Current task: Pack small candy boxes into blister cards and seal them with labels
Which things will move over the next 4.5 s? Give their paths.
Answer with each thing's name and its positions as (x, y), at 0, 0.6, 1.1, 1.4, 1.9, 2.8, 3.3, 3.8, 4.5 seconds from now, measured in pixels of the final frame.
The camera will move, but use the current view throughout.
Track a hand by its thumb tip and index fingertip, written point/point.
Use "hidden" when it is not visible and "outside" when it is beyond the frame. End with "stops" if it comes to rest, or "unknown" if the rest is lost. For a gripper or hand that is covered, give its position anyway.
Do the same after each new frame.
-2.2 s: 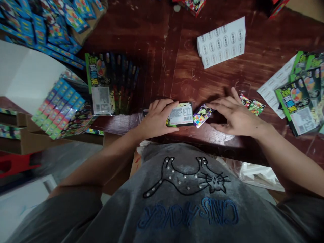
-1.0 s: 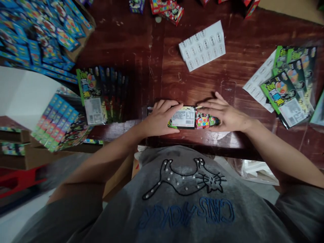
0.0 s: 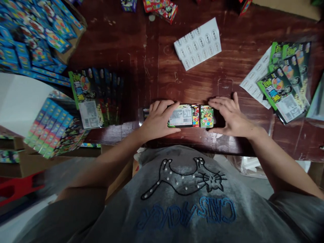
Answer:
green and black blister card pack: (174, 115) (176, 115) (178, 117) (185, 115) (182, 118) (185, 121) (188, 120) (189, 111) (191, 124)
small green candy box: (207, 117) (202, 113) (207, 82) (198, 87) hidden hidden hidden hidden hidden
left hand: (177, 129)/(180, 103) (180, 127)/(180, 101) (183, 103)/(184, 92) (185, 99)/(186, 95) (177, 107)/(170, 92) (180, 96)/(180, 98) (185, 96)/(185, 97) (189, 62)/(191, 65) (186, 101)/(191, 100)
right hand: (206, 132)/(205, 101) (205, 125)/(199, 102) (211, 102)/(201, 74) (208, 103)/(189, 79) (190, 100)/(190, 92) (191, 97)/(193, 98) (198, 61)/(193, 55) (190, 35)/(193, 41) (194, 101)/(192, 83)

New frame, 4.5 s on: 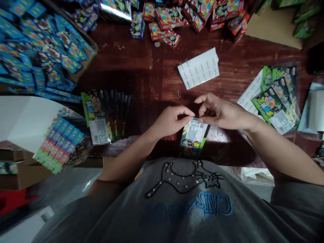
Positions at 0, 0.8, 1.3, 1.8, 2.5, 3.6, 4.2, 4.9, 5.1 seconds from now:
green and black blister card pack: (194, 138) (187, 120) (197, 135) (185, 144) (187, 146) (89, 114) (93, 114) stops
green and black blister card pack: (273, 111) (273, 111) (273, 111) (273, 111) (273, 111) hidden (273, 104) (200, 135) (188, 140)
left hand: (190, 118)/(195, 117) (169, 115)/(158, 102) (187, 131)/(185, 115) (179, 128)/(177, 123) (182, 135)/(181, 131) unknown
right hand: (198, 121)/(196, 104) (219, 139)/(248, 115) (206, 125)/(242, 102) (198, 133)/(221, 107) (199, 133)/(201, 114) (82, 79)/(86, 82) (246, 107)/(276, 91) (215, 120)/(211, 108) (198, 125)/(197, 119)

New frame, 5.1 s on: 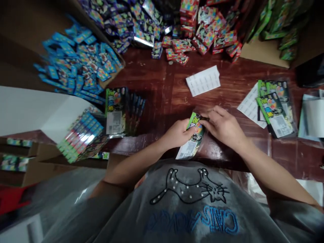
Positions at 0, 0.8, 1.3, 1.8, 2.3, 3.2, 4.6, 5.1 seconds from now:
green and black blister card pack: (192, 136) (179, 131) (171, 117) (171, 117) (171, 117) (171, 117) (171, 117) (176, 121)
small blue candy box: hidden hidden hidden (87, 48) (209, 119) (207, 115) stops
small purple candy box: hidden hidden hidden (164, 65) (220, 113) stops
small green candy box: hidden hidden hidden hidden hidden hidden (255, 123) (247, 122)
left hand: (197, 127)/(196, 129) (180, 130)/(176, 124) (112, 73)/(84, 49) (104, 54)/(78, 40) (206, 129)/(210, 113) (234, 46)/(241, 41) (232, 127)/(247, 108) (175, 134)/(191, 115)
right hand: (201, 122)/(200, 118) (180, 123)/(186, 124) (143, 59)/(136, 32) (164, 53)/(176, 60) (229, 117)/(226, 120) unknown

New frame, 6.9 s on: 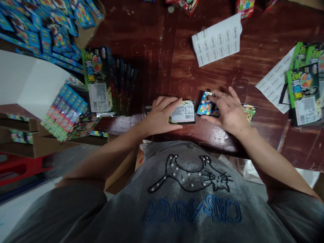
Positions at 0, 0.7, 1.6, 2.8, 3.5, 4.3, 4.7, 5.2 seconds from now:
white label sheet: (217, 41) (217, 41) (217, 41) (217, 41) (217, 41) (217, 41) (217, 41) (215, 50)
green and black blister card pack: (176, 111) (179, 113) (186, 112) (197, 102) (193, 119) (191, 115) (191, 114) (190, 110)
small blue candy box: (206, 104) (200, 114) hidden hidden hidden hidden hidden hidden
small purple candy box: (216, 110) (210, 118) hidden hidden hidden hidden hidden hidden
small red candy box: hidden (226, 119) (214, 117) hidden hidden hidden hidden hidden
small green candy box: (249, 113) hidden (228, 118) (213, 87) hidden hidden hidden hidden
left hand: (179, 125)/(184, 99) (182, 127)/(188, 103) (187, 125)/(196, 102) (200, 114)/(195, 79) (192, 105)/(191, 97) (191, 92)/(190, 93) (191, 95)/(190, 94) (188, 51)/(191, 30)
right hand: (201, 120)/(202, 99) (215, 129)/(211, 105) (214, 128)/(207, 107) (214, 116)/(227, 84) (207, 108)/(210, 98) (202, 95)/(203, 97) (206, 91)/(204, 97) (195, 40)/(193, 37)

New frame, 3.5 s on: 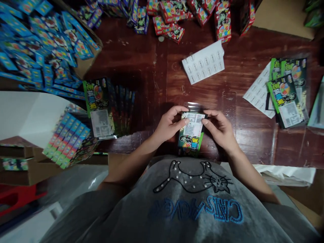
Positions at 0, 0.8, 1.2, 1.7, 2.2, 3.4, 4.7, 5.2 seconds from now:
white label sheet: (204, 62) (204, 62) (204, 62) (203, 69) (198, 66) stops
green and black blister card pack: (191, 133) (190, 130) (190, 129) (187, 124) (187, 124) (187, 120) (191, 139) (193, 142)
left hand: (189, 120)/(187, 112) (187, 110)/(187, 110) (187, 112)/(187, 110) (180, 73)/(181, 56) (179, 86)/(180, 74) (179, 105)/(170, 98) (186, 123)/(186, 110) (192, 121)/(191, 122)
right hand: (203, 122)/(204, 113) (197, 112)/(199, 112) (200, 109)/(200, 112) (186, 63)/(183, 60) (201, 72)/(198, 63) (227, 125)/(254, 93) (202, 129)/(217, 101) (200, 122)/(215, 98)

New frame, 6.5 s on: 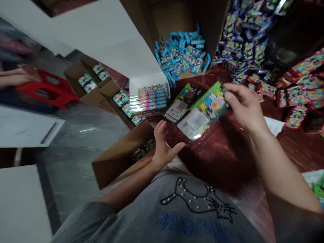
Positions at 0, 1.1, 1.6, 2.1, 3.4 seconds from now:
green and black blister card pack: (205, 111) (189, 105) (194, 112) (195, 107) hidden
stack of filled blister card packs: (185, 105) (188, 111) (194, 117) (197, 118) (119, 54)
left hand: (185, 144)/(166, 122) (180, 129)/(165, 113) (182, 134)/(171, 116) (185, 125)/(180, 118) unknown
right hand: (222, 95)/(220, 89) (186, 107)/(185, 98) (189, 116)/(190, 113) (186, 104)/(190, 111) (136, 89)/(128, 28)

